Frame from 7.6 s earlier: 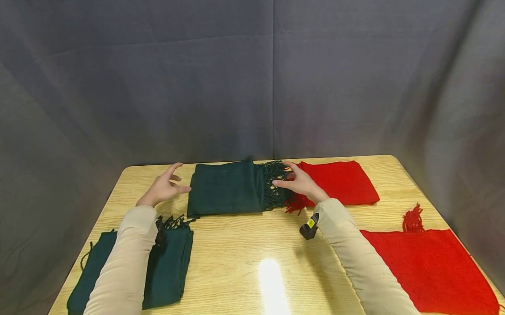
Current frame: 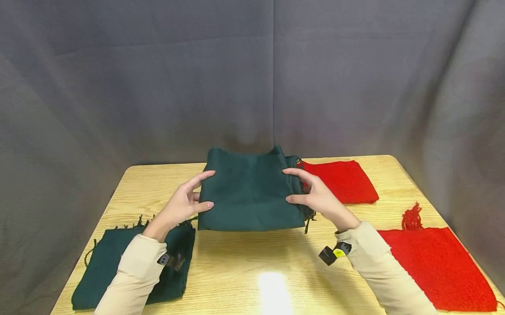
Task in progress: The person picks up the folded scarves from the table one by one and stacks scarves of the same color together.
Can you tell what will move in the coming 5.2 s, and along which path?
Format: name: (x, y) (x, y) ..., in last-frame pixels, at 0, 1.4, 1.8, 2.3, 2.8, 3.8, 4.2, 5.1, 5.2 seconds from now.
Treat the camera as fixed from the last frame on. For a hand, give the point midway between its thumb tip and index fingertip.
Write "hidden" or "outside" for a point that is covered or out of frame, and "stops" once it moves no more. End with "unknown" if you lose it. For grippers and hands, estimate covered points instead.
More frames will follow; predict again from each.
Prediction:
dark green folded scarf: (251, 192) (267, 219) (267, 231) (269, 245) (267, 254) stops
left hand: (218, 187) (227, 215) (229, 224) (233, 236) (235, 244) (227, 248) (222, 247) (195, 245) (192, 244)
right hand: (284, 184) (301, 211) (302, 223) (302, 237) (297, 246) (301, 249) (311, 247) (285, 243) (281, 244)

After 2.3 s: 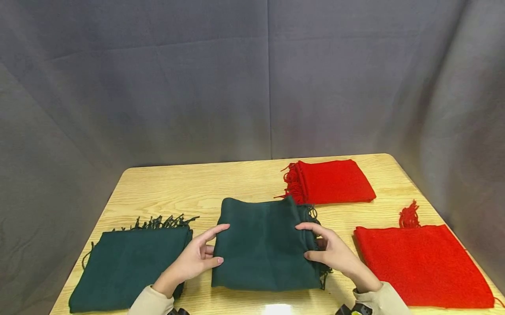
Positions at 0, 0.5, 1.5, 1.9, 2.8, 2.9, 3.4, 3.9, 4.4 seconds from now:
dark green folded scarf: (265, 245) (263, 254) stops
left hand: (230, 236) (232, 244) (224, 249) (219, 248) (192, 246) (189, 245) (169, 244) (150, 246) (129, 244)
right hand: (299, 236) (294, 246) (298, 249) (308, 247) (282, 243) (278, 243) (255, 247) (231, 249) (214, 248)

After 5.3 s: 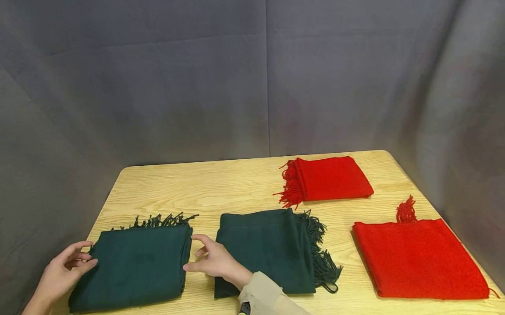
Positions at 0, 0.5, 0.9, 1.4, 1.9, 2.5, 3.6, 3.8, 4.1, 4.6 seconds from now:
dark green folded scarf: (133, 266) (134, 265) (133, 266) (133, 265) (132, 267) (131, 267) (131, 252) (132, 249) (135, 246) (139, 241)
left hand: (107, 244) (107, 247) (111, 246) (115, 244) (118, 245) (119, 245) (116, 231) (116, 228) (119, 224) (120, 220)
right hand: (193, 245) (185, 240) (182, 242) (178, 242) (173, 246) (175, 245) (178, 230) (179, 227) (182, 222) (185, 216)

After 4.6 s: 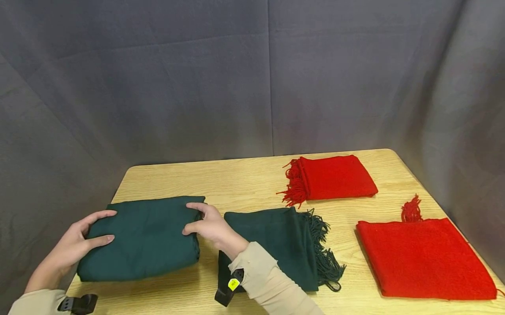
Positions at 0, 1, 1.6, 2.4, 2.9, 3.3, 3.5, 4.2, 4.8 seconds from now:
dark green folded scarf: (144, 238) (161, 226) (176, 218) (195, 213) (209, 211) (218, 212) (224, 212) (242, 218) (255, 225)
left hand: (126, 218) (139, 208) (153, 202) (167, 197) (179, 196) (187, 198) (191, 199) (209, 204) (221, 209)
right hand: (189, 214) (204, 203) (218, 194) (237, 188) (250, 186) (258, 188) (264, 188) (279, 195) (291, 203)

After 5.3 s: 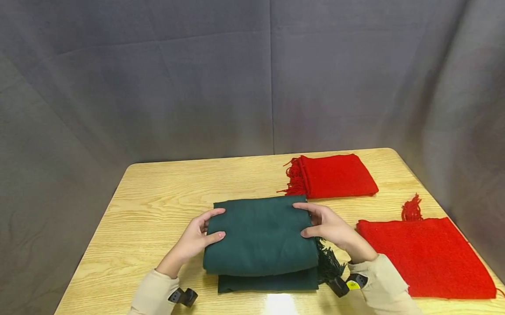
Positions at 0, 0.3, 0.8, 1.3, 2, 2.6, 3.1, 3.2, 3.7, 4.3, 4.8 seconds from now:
dark green folded scarf: (267, 282) (267, 282) (267, 282) (267, 282) (267, 282) (269, 285) (269, 283) (269, 283) (269, 281) (266, 276) (262, 265)
dark green folded scarf: (260, 236) (263, 244) (264, 250) (263, 249) (263, 250) (263, 249) (263, 248) (263, 248) (264, 247) (261, 241) (257, 231)
left hand: (229, 218) (232, 225) (232, 231) (229, 231) (226, 231) (233, 230) (239, 231) (239, 231) (239, 230) (236, 224) (232, 215)
right hand: (295, 216) (296, 223) (295, 231) (295, 233) (305, 227) (298, 231) (291, 231) (291, 232) (292, 231) (289, 224) (287, 216)

